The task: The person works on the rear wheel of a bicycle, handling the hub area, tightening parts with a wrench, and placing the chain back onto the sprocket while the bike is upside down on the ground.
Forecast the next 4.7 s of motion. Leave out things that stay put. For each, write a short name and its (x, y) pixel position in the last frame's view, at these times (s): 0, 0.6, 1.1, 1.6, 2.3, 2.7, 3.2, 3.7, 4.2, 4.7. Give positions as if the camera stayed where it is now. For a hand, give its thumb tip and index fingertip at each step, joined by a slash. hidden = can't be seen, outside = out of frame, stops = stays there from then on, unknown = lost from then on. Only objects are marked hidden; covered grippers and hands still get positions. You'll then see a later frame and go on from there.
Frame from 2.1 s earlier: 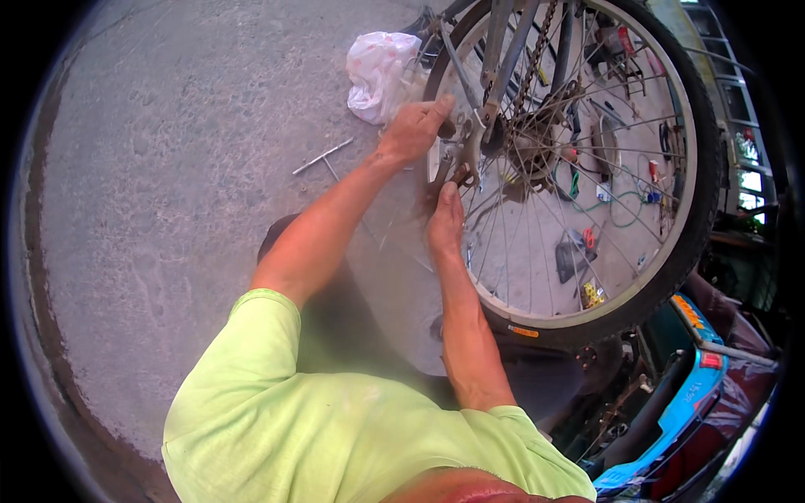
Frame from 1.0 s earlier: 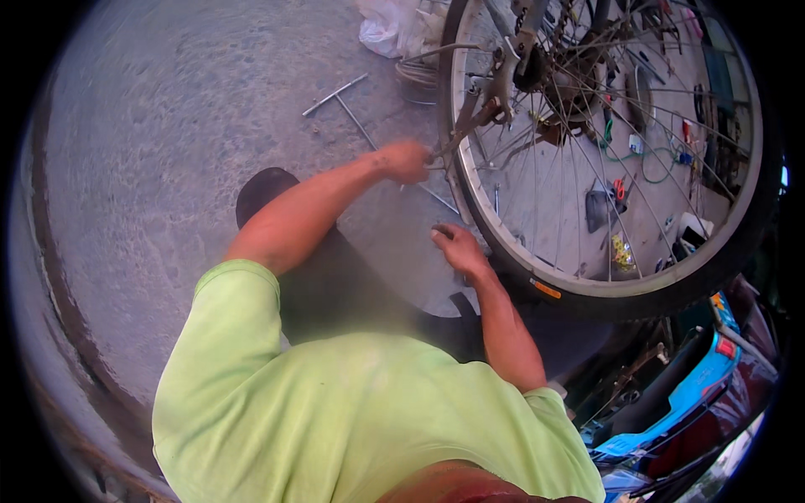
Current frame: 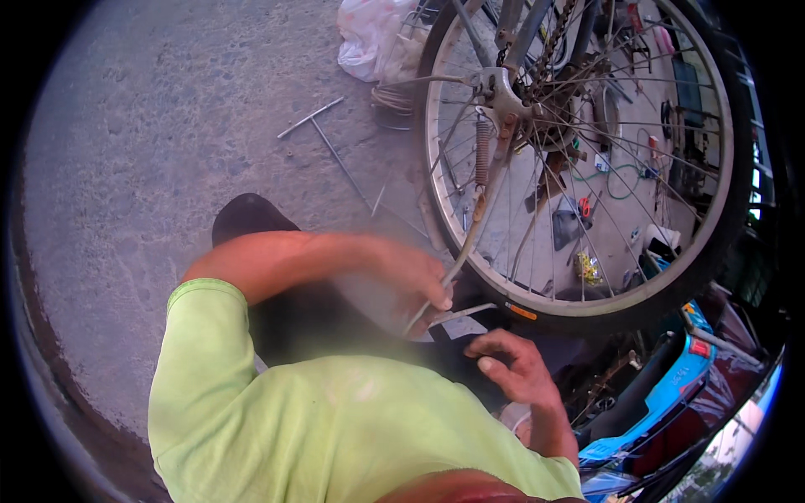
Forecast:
metal bicycle kickstand with spring: (479, 214) (466, 217) (456, 198) (458, 193) (462, 186) (470, 186) (469, 193) (464, 194) (461, 195) (456, 200)
left hand: (448, 307)/(430, 320) (437, 276)/(421, 277) (456, 106)/(470, 121) (464, 107)/(488, 123) (475, 102)/(501, 123) (480, 100)/(505, 134) (485, 107)/(503, 136) (478, 104)/(500, 131) stops
right hand: (486, 358)/(480, 342) (485, 132)/(464, 126) (477, 130)/(470, 134) (476, 129)/(466, 132) (478, 153)/(482, 147) (409, 58)/(422, 37) (469, 187)/(488, 171) (457, 139)/(462, 135) (458, 133)/(462, 123) (451, 157)/(483, 141)

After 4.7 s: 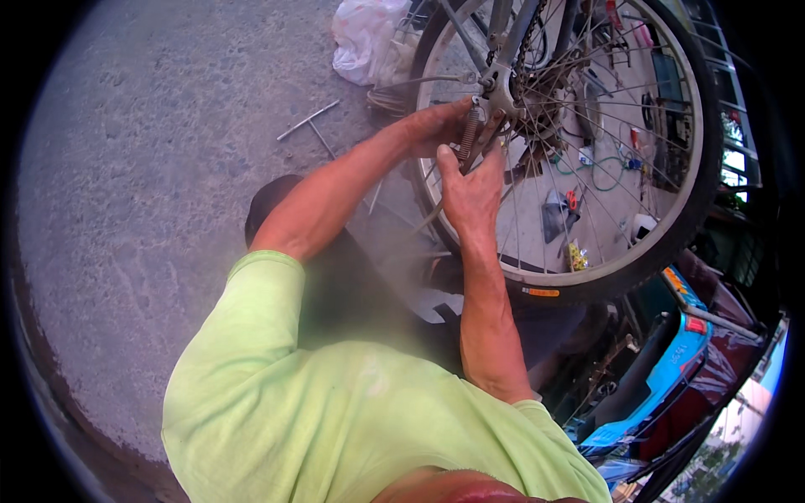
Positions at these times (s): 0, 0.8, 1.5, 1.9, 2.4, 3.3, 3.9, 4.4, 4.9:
metal bicycle kickstand with spring: (452, 192) (457, 180) (458, 173) (473, 177) (469, 170) (461, 182) (439, 170) stops
bicycle rear wheel with black tire and orange label: (560, 128) (560, 128) (559, 114) (561, 116) (552, 113) stops
left hand: (469, 97)/(494, 123) (464, 100)/(482, 122) (463, 103)/(425, 87) (473, 105)/(441, 78) (463, 83)/(451, 76) (468, 82)/(474, 88) (436, 70)/(441, 68) unknown
right hand: (449, 149)/(477, 133) (448, 130)/(468, 124) (450, 134)/(464, 130) (467, 141)/(475, 143) (463, 142)/(476, 145) (462, 142)/(474, 140) (570, 371)/(541, 341) (481, 147)/(477, 141) (458, 131)/(461, 123)

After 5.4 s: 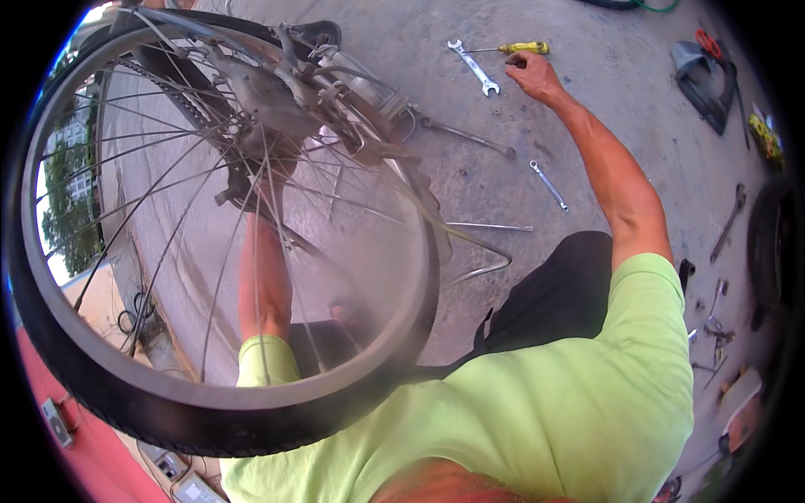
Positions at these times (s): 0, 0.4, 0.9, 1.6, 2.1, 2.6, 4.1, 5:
left hand: (279, 186)/(284, 170) (308, 121)/(319, 105) (327, 109)/(350, 104) (311, 92)/(356, 95) (315, 88)/(360, 93) (314, 93)/(356, 96) stops
right hand: (507, 67)/(509, 62) (573, 1)/(564, 4) (197, 322)/(170, 302) (257, 168)/(248, 156) stops

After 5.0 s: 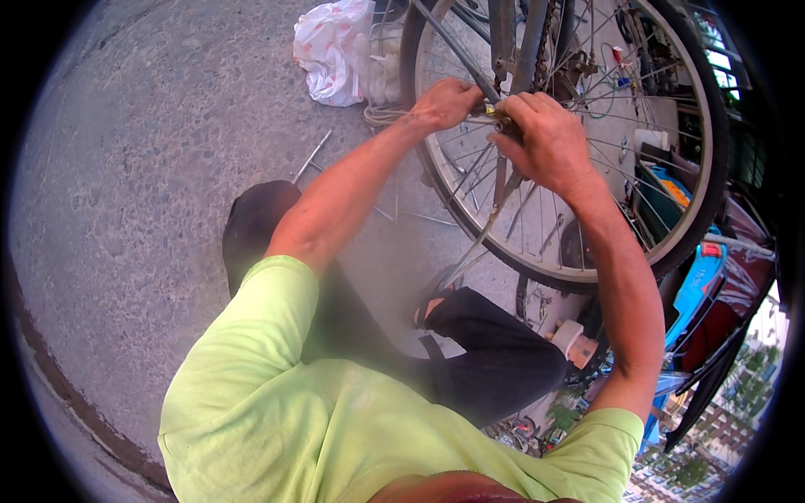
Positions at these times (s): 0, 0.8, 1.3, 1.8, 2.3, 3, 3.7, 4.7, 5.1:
left hand: (482, 92)/(473, 101) (481, 93)/(473, 103) (481, 91)/(473, 103) (477, 90)/(470, 104) (474, 93)/(468, 106) (472, 92)/(468, 106) (465, 94)/(462, 105) (462, 90)/(458, 102) (461, 90)/(454, 102)

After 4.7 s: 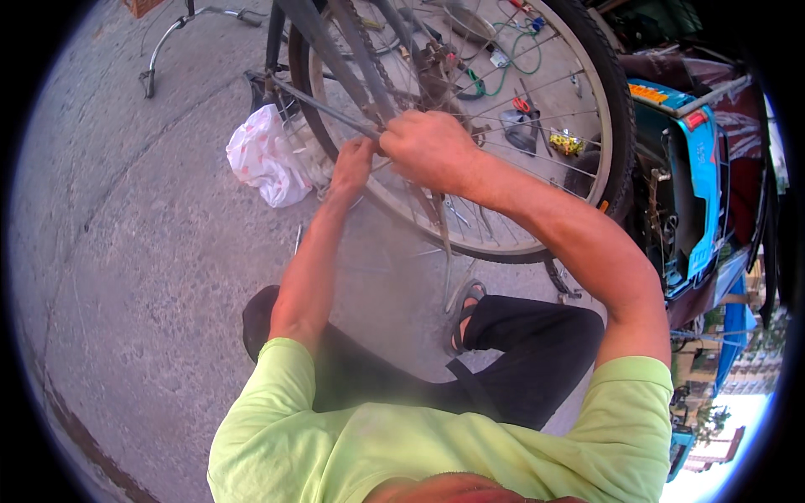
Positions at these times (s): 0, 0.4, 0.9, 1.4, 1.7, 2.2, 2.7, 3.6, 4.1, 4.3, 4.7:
left hand: (371, 140)/(378, 149) (370, 139)/(375, 150) (371, 140)/(377, 150) (379, 135)/(386, 148) (378, 137)/(387, 148) (371, 143)/(376, 152) (351, 142)/(357, 139) (339, 132)/(344, 127) (333, 137)/(336, 131) (354, 148)/(361, 139) (371, 137)/(378, 148)
right hand: (400, 159)/(397, 151) (400, 159)/(398, 152) (402, 161)/(400, 152) (403, 164)/(402, 151) (407, 160)/(402, 148) (404, 160)/(400, 153) (388, 169)/(381, 157) (379, 159)/(374, 151) (379, 155)/(374, 149) (394, 155)/(383, 150) (400, 162)/(399, 153)

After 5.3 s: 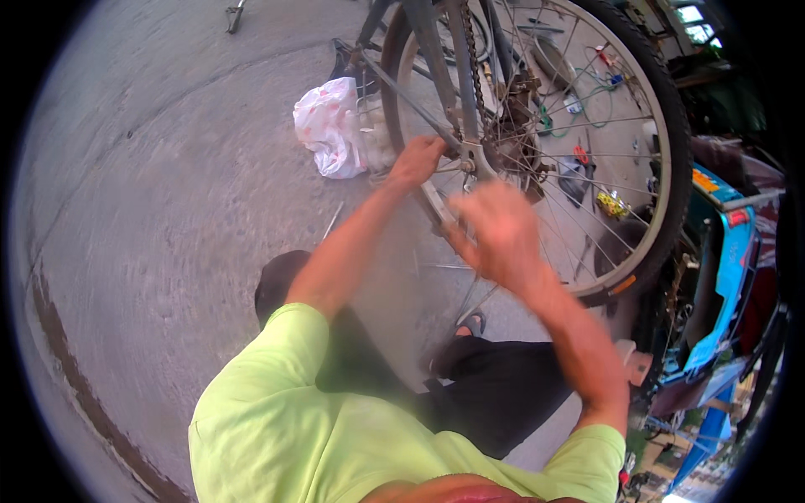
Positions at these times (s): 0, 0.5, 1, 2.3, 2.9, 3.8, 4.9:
orange perforated brick: (638, 367) (638, 367) (638, 367) (638, 367) (633, 377) (621, 412) (369, 366)
left hand: (450, 141)/(450, 152) (368, 180)/(366, 181) (319, 412)/(307, 416) (541, 469)/(528, 473) (560, 500)/outside (600, 451)/(586, 449) (372, 378)/(325, 377)
right hand: (460, 230)/(458, 213) (431, 383)/(425, 374) (525, 456)/(511, 449) (609, 432)/(603, 432) (638, 377)/(629, 378) (623, 421)/(617, 410) (642, 302)/(618, 260)

